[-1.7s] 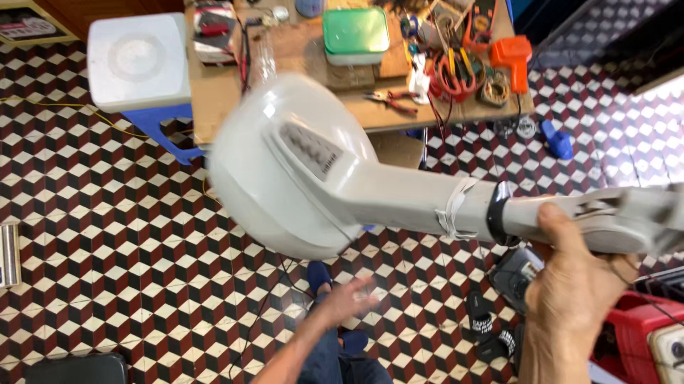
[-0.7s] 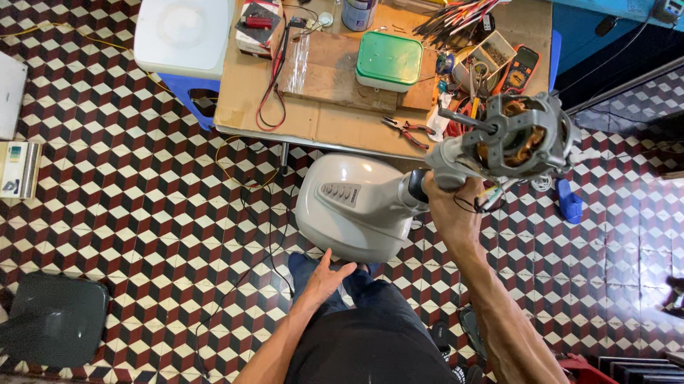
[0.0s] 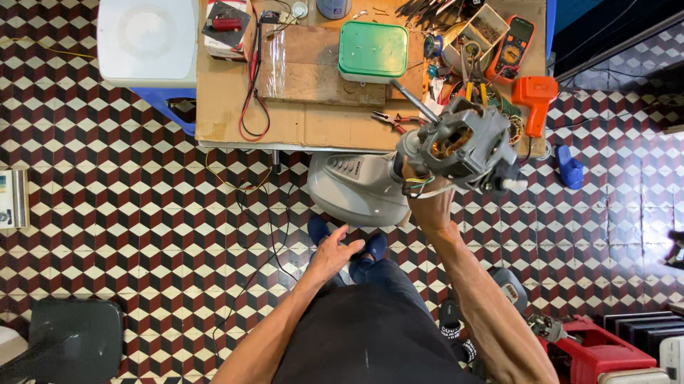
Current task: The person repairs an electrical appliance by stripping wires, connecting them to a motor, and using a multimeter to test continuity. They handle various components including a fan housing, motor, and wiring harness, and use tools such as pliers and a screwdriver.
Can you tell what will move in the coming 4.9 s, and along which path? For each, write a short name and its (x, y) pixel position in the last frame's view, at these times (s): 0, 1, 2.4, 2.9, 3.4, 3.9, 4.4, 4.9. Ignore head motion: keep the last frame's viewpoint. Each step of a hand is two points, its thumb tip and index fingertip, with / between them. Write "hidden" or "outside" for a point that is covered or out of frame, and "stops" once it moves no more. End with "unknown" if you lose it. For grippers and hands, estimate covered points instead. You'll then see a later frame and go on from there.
white pedestal fan with exposed motor: (419, 160) (433, 146) (461, 146) (450, 140) (447, 137) (463, 146) (452, 140) (456, 144)
left hand: (362, 245)/(345, 228) (396, 191)/(393, 175) (458, 180)/(443, 159) (443, 175)/(430, 154) (444, 176)/(441, 166) (475, 185)/(460, 167) (438, 166)/(433, 160) (440, 170)/(443, 164)
right hand: (409, 168)/(408, 166) (431, 174)/(445, 147) (528, 96)/(499, 92) (524, 86)/(499, 86) (520, 142)/(489, 146) (505, 194)/(487, 181) (498, 184)/(487, 182) (516, 163)/(500, 163)

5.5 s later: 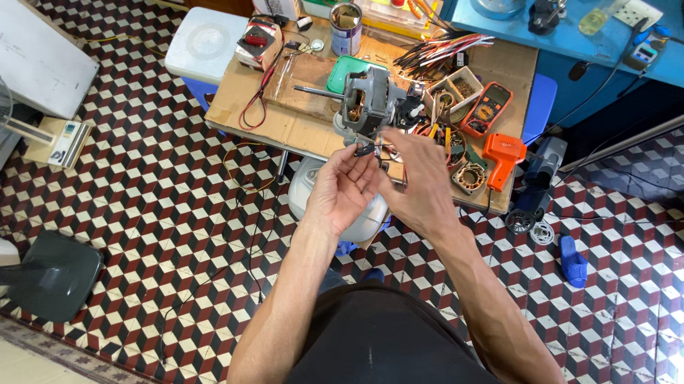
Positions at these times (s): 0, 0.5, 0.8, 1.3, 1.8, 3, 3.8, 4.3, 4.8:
left hand: (351, 149)/(359, 152) (348, 142)/(357, 142) (351, 143)/(360, 145) (354, 153)/(363, 152) (351, 160)/(355, 149) (378, 180)/(375, 147) (369, 173)/(366, 164) (352, 175)/(358, 161) (350, 160)/(348, 128)
right hand: (387, 172)/(390, 135) (386, 157)/(386, 144) (385, 159)/(385, 144) (394, 175)/(396, 153) (386, 163)/(380, 156) (385, 154)/(374, 157) (398, 147)/(377, 154) (392, 147)/(383, 146) (400, 151)/(394, 145)

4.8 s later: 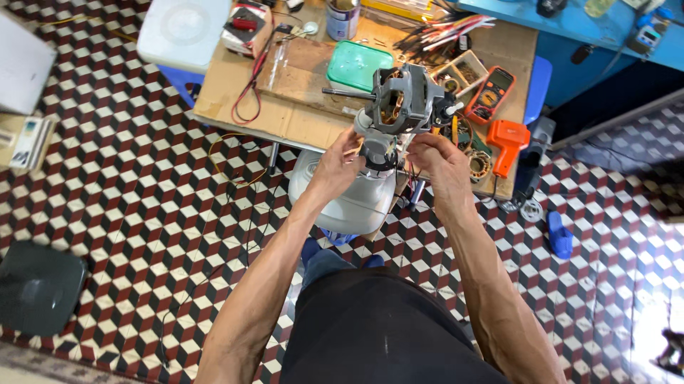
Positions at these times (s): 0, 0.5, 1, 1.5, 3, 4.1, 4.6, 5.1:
white pedestal fan with exposed motor: (379, 141) (386, 148) (378, 146) (380, 153) (386, 155) (381, 146) (378, 144) (382, 148)
left hand: (364, 157)/(360, 122) (379, 139)/(377, 115) (373, 134)/(369, 118) (380, 141)/(372, 123) (382, 146)/(371, 134) (402, 177)/(413, 167) (402, 177)/(402, 166) (411, 176)/(411, 164)
right hand: (421, 148)/(413, 141) (406, 168)/(398, 170) (401, 166)/(397, 175) (403, 172)/(402, 184) (418, 186)/(419, 167) (456, 185)/(443, 184) (456, 184)/(450, 178) (451, 185)/(442, 198)

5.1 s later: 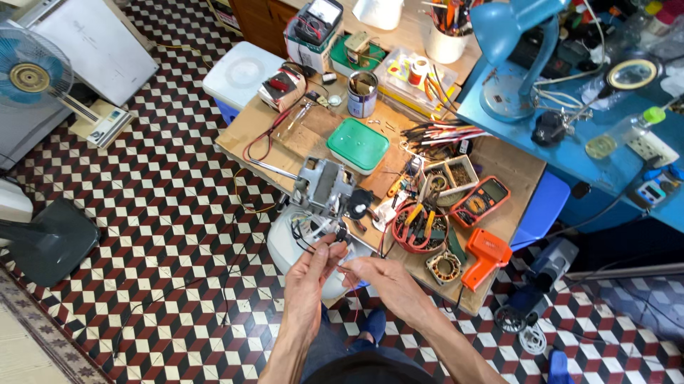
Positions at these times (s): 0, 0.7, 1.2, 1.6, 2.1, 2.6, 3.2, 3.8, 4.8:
white pedestal fan with exposed motor: (318, 213) (308, 220) (321, 242) stops
small black capacitor: hidden hidden hidden hidden hidden hidden (298, 77) (286, 76) (305, 118)
left hand: (321, 247)/(333, 237) (301, 250)/(322, 242) (319, 272)/(336, 268) (257, 178)/(261, 170) (311, 110)/(311, 104) (320, 113)/(317, 109) (294, 68)/(297, 79) (288, 71)/(291, 78) (277, 248)/(274, 258)
right hand: (352, 268)/(345, 278) (328, 264)/(330, 254) (321, 281)/(327, 280) (256, 255)/(265, 256) (255, 260)/(262, 264) (245, 257)/(256, 261) (233, 252)/(246, 257) (232, 239)/(242, 244) (248, 276)/(261, 279)

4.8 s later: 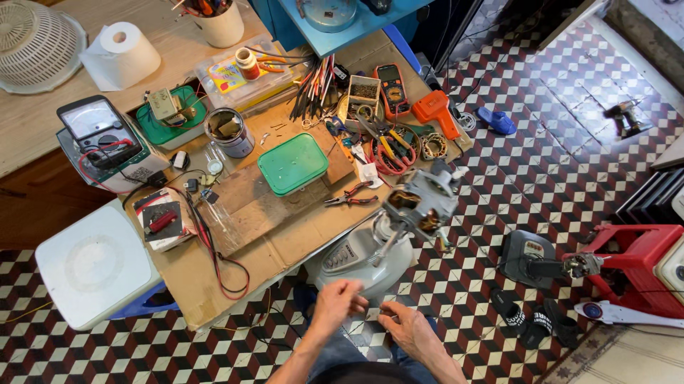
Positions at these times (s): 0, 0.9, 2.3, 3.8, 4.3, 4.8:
black capacitor with red and blue wires: hidden hidden (461, 147) (475, 193) (469, 195) (485, 168)
left hand: (355, 280)/(360, 288) (396, 160)/(382, 161) (463, 156)/(465, 154) (491, 193)/(475, 191) (484, 192)/(471, 188) (493, 170)/(484, 167)
right hand: (381, 317)/(382, 306) (544, 259)/(536, 258) (481, 142)/(459, 137) (478, 180)/(470, 186) (469, 181)/(463, 187) (494, 154)/(488, 162)

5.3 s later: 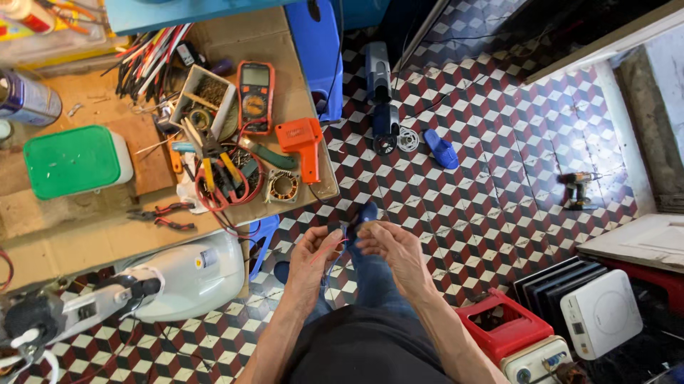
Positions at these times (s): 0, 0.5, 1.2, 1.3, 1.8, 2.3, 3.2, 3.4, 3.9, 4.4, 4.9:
black capacitor with red and blue wires: (336, 231) (421, 180) (388, 97) (385, 90) (376, 93) (368, 96) (391, 133) (400, 147) (407, 143) (402, 145) (399, 142)
light grey plastic motor housing: (376, 58) (376, 58) (376, 58) (376, 58) (382, 67) (378, 64) (407, 113) (420, 117) (425, 128) (416, 135) (408, 126)
dark grey plastic motor housing: (378, 84) (378, 84) (378, 84) (378, 84) (384, 86) (375, 90) (404, 145) (418, 151) (428, 162) (433, 172) (450, 131)
left hand: (335, 234)/(333, 230) (414, 173)/(417, 169) (395, 90)/(391, 95) (393, 86)/(386, 89) (383, 87)/(374, 76) (373, 88)/(366, 85) (395, 143)/(392, 147) (408, 139)/(407, 145) (418, 127)/(411, 143) (405, 124)/(403, 138) (391, 126)/(401, 134)
right hand: (377, 225)/(363, 227) (498, 165)/(484, 168) (445, 127)/(439, 133) (439, 127)/(434, 132) (421, 123)/(420, 126) (425, 136)/(424, 137) (418, 122)/(408, 143) (427, 130)/(416, 153) (434, 137)/(429, 153) (444, 149)/(440, 170) (465, 114)/(451, 121)

